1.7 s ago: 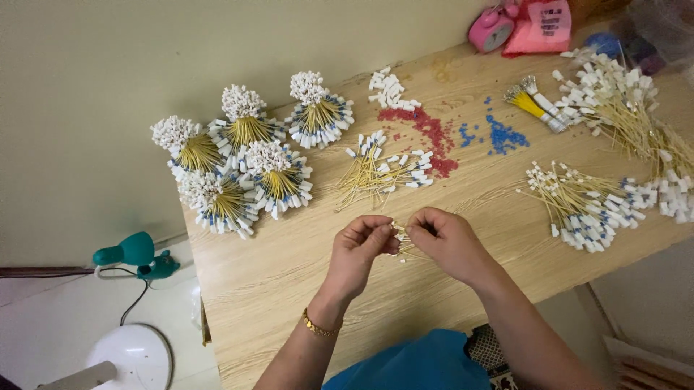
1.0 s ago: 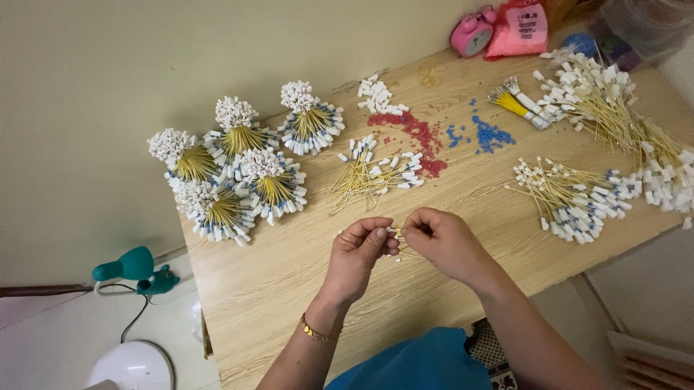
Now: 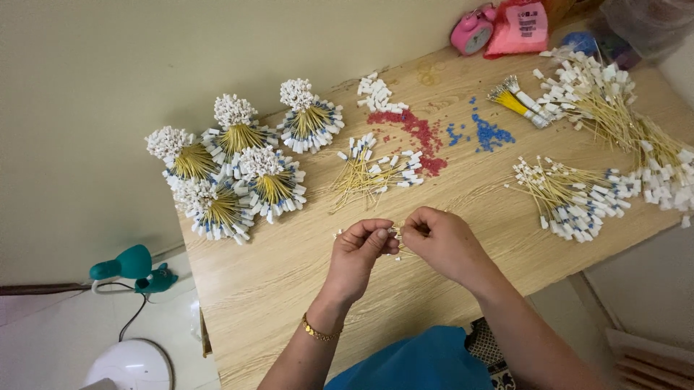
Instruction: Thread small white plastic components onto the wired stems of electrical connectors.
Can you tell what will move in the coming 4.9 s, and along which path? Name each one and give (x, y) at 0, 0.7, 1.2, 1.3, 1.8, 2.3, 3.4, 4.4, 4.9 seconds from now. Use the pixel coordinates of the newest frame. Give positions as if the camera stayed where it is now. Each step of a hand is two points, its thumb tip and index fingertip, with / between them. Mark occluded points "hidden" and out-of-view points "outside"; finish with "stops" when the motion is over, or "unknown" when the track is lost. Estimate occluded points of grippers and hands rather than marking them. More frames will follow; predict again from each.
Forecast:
yellow wire with white connector: hidden hidden hidden hidden hidden hidden (394, 240) (390, 227) (385, 229)
left hand: (383, 231)/(392, 226) (380, 230)/(389, 225) (384, 233)/(391, 228) (385, 234)/(391, 228) (347, 192)/(345, 189) (362, 162)/(359, 159) (381, 248)/(384, 245) (379, 232)/(389, 225) (379, 230)/(384, 228)
right hand: (405, 233)/(410, 236) (404, 234)/(409, 234) (402, 234)/(406, 238) (398, 234)/(403, 241) (397, 245)/(402, 245) (411, 232)/(412, 225) (402, 246)/(396, 237) (399, 232)/(398, 227) (392, 232)/(392, 230)

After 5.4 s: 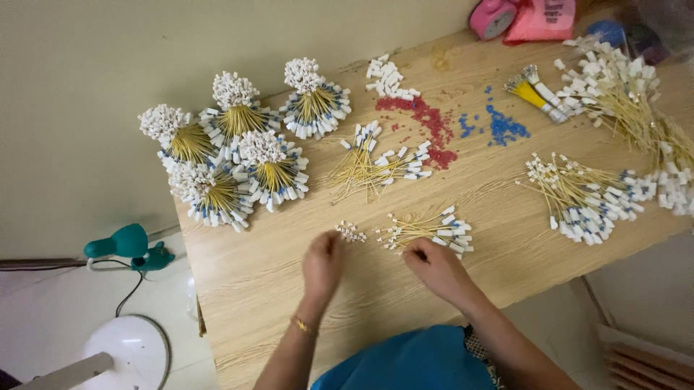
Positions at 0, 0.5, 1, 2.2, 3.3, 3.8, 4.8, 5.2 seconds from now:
yellow wire with white connector: (400, 250) (405, 236) (401, 223) (406, 234) (403, 232) stops
left hand: (341, 240)/(340, 238) (348, 221)/(344, 222) (361, 212)/(367, 204) (386, 230)/(395, 223) (385, 230)/(386, 222) stops
right hand: (405, 257)/(407, 261) (408, 237)/(412, 244) (409, 227)/(411, 232) (415, 239)/(416, 243) (411, 239)/(415, 240) (410, 240)/(415, 242) (406, 236)/(408, 241) (403, 237)/(405, 242)

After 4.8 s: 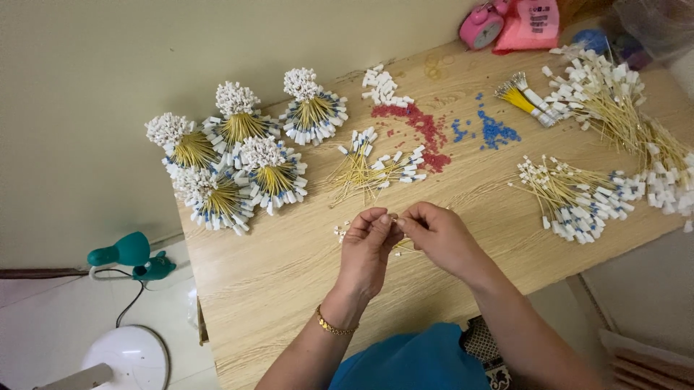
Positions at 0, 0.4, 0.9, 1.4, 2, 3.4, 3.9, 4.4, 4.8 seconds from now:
left hand: (384, 219)/(384, 212) (383, 220)/(383, 215) (379, 217)/(379, 212) (381, 213)/(380, 204) (373, 206)/(372, 201) (381, 214)/(388, 209) (384, 216)/(392, 213) (386, 220)/(392, 217) (384, 244)/(387, 242)
right hand: (401, 223)/(404, 228) (399, 224)/(401, 229) (400, 219)/(396, 221) (395, 214)/(395, 217) (395, 216)/(400, 207) (404, 220)/(408, 218) (404, 223)/(412, 217) (400, 224)/(406, 220) (392, 243)/(397, 243)

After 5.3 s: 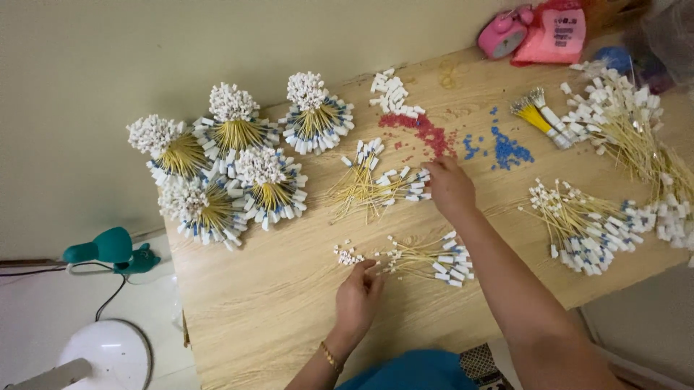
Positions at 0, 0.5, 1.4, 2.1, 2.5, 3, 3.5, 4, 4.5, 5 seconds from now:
yellow wire with white connector: hidden (407, 182) (430, 275) (413, 278) (407, 276) (395, 291) (404, 264) (407, 260) (406, 284) (409, 290)
left hand: (381, 277)/(373, 265) (380, 252)/(374, 239) (384, 279)/(386, 280) (397, 278)/(403, 270) (396, 280)/(400, 275) (363, 288)/(367, 283) (357, 238)/(352, 239) (370, 249)/(375, 240) (391, 285)/(395, 278) (388, 288)/(396, 281)
right hand: (433, 178)/(425, 165) (422, 183)/(425, 173) (460, 286)/(460, 266) (422, 289)/(422, 285) (417, 283)/(414, 282) (401, 294)/(405, 297) (409, 266)/(412, 270) (414, 265)/(414, 268) (416, 289)/(416, 296) (421, 299)/(420, 302)

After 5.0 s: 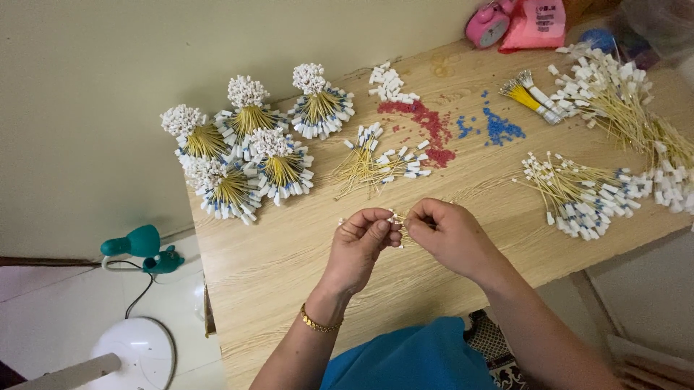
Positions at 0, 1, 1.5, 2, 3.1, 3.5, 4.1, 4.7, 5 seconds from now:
yellow wire with white connector: hidden hidden hidden (391, 163) (415, 195) (399, 222) (400, 221) (389, 215) (390, 215)
left hand: (382, 222)/(390, 216) (388, 224)/(393, 219) (387, 231)/(389, 227) (378, 229)/(379, 221) (359, 213)/(363, 216) (391, 226)/(396, 227) (386, 225)/(392, 222) (383, 217)/(388, 219) (373, 217)/(378, 215)
right hand: (410, 225)/(410, 230) (400, 224)/(403, 229) (412, 194)/(416, 194) (411, 153)/(402, 147) (448, 199)/(451, 177) (401, 229)/(404, 221) (410, 224)/(410, 226) (397, 219)/(395, 218) (397, 215)/(398, 218)

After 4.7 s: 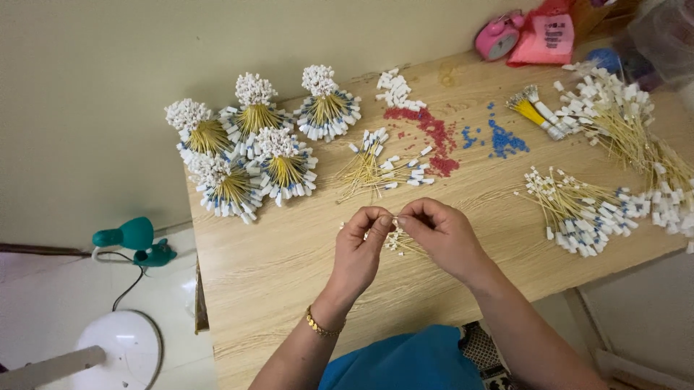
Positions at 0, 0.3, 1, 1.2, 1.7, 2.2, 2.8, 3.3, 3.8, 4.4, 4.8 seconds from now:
left hand: (389, 219)/(393, 221) (377, 219)/(382, 217) (347, 220)/(347, 213) (350, 220)/(348, 219) (372, 216)/(376, 212) (380, 227)/(384, 222) (382, 228)/(390, 223) stops
right hand: (402, 221)/(400, 220) (402, 218)/(402, 221) (400, 233)/(400, 235) (396, 231)/(397, 235) (403, 223)/(401, 226) (404, 233)/(404, 234) stops

